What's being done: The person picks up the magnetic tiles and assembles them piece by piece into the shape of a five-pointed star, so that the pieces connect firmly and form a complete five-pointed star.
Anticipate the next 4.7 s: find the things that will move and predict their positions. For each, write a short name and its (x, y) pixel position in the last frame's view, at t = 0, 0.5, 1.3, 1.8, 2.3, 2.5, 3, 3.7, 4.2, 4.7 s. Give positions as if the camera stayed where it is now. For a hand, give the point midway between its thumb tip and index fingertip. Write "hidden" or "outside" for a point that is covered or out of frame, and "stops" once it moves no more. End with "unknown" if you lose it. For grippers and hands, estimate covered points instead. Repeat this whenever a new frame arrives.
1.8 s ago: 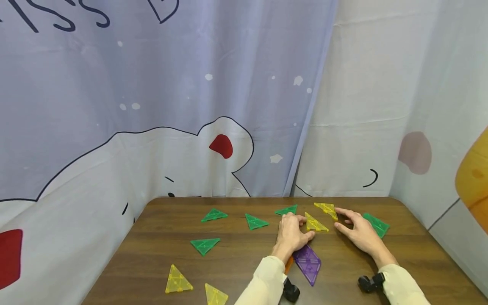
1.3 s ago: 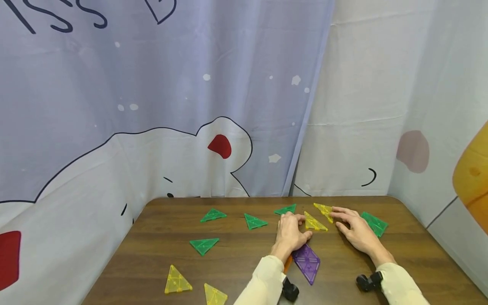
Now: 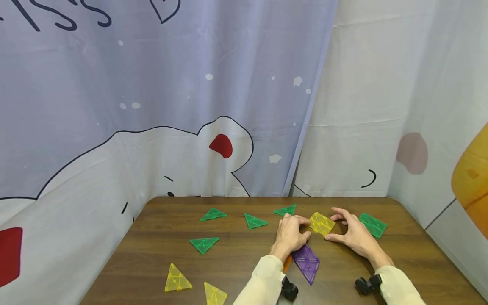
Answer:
green triangular magnetic tile: (287, 210) (287, 210) (287, 210) (287, 210) (287, 210) (287, 210) (286, 212) (289, 219) stops
left hand: (307, 226) (307, 226) (284, 210) (248, 210) (248, 216) (248, 217) (251, 222) stops
right hand: (324, 220) (323, 223) (328, 211) (308, 205) (293, 207) (291, 208) (286, 213) (288, 222) (289, 215) (288, 217)

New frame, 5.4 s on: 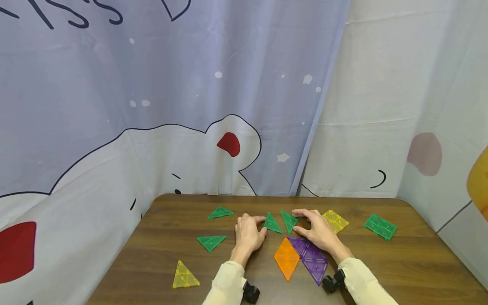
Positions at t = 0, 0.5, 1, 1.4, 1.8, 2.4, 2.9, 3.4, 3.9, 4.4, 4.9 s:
left hand: (263, 222) (266, 222) (268, 223) (267, 223) (266, 222) (250, 209) (220, 217) (203, 227) (203, 238) (204, 241) (205, 241)
right hand: (290, 218) (286, 220) (284, 221) (285, 220) (285, 219) (280, 208) (263, 206) (242, 210) (226, 215) (223, 219) (224, 221)

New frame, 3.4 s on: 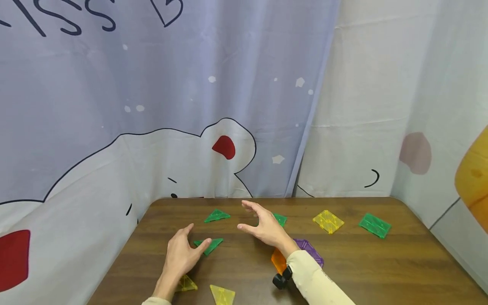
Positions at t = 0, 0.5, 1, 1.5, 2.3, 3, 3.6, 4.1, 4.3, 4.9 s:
green triangular magnetic tile: (217, 215) (217, 215) (216, 216) (215, 216) (218, 222) (217, 228) (215, 234) stops
left hand: (199, 230) (199, 240) (201, 244) (202, 244) (202, 243) (201, 242) (201, 242) stops
right hand: (238, 212) (222, 217) (219, 221) (221, 223) (220, 226) (225, 231) (219, 240) (217, 236) (217, 236) (218, 226)

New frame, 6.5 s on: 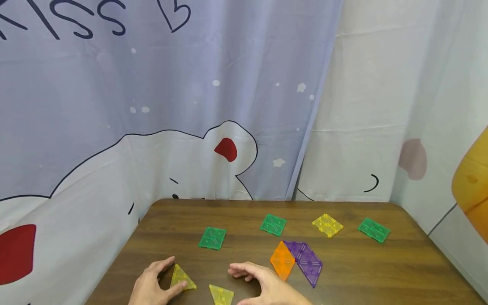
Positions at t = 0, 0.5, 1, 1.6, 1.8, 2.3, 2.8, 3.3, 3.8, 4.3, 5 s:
yellow triangular magnetic tile: (181, 279) (182, 279) (183, 280) (186, 287) (187, 287) (190, 289) stops
yellow triangular magnetic tile: (220, 296) (220, 296) (221, 295) (215, 289) (208, 288) (202, 288) stops
left hand: (181, 267) (182, 269) (185, 271) (189, 274) (190, 276) (192, 280) (192, 281) (190, 276) (209, 250) (256, 243) (269, 254)
right hand: (232, 280) (227, 292) (222, 295) (211, 290) (204, 288) (196, 290) (196, 288) (198, 287) (236, 249) (292, 232) (308, 253)

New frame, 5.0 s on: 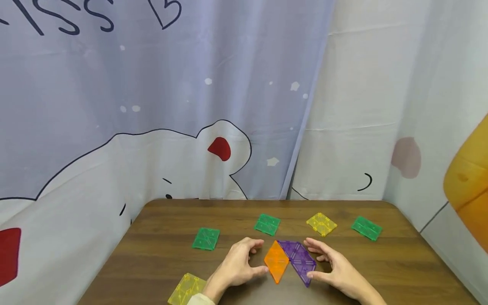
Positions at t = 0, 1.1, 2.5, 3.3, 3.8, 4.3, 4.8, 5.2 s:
joined orange and purple magnetic tiles: (291, 258) (291, 260) (287, 259) (287, 258) (285, 258) (283, 261) (285, 265) (287, 268)
left hand: (263, 254) (269, 261) (266, 260) (268, 255) (273, 257) (279, 261) (278, 264) (279, 268)
right hand: (302, 252) (302, 253) (305, 258) (306, 258) (305, 259) (298, 261) (290, 265) (285, 268)

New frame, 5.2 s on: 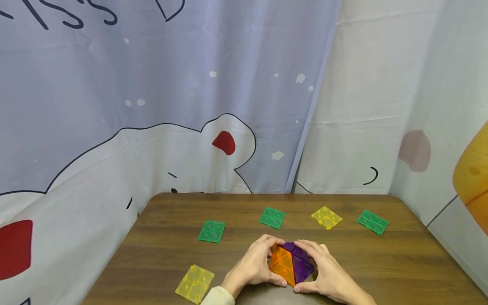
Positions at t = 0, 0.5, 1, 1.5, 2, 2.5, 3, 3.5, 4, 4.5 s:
green square of magnetic tiles: (373, 222) (373, 222) (373, 222) (373, 222) (373, 222) (372, 223) (372, 226) (372, 231) (356, 245) (351, 249)
right hand: (290, 261) (290, 261) (293, 257) (336, 228) (379, 220) (374, 223) (373, 229) (372, 232) (356, 240) (343, 243)

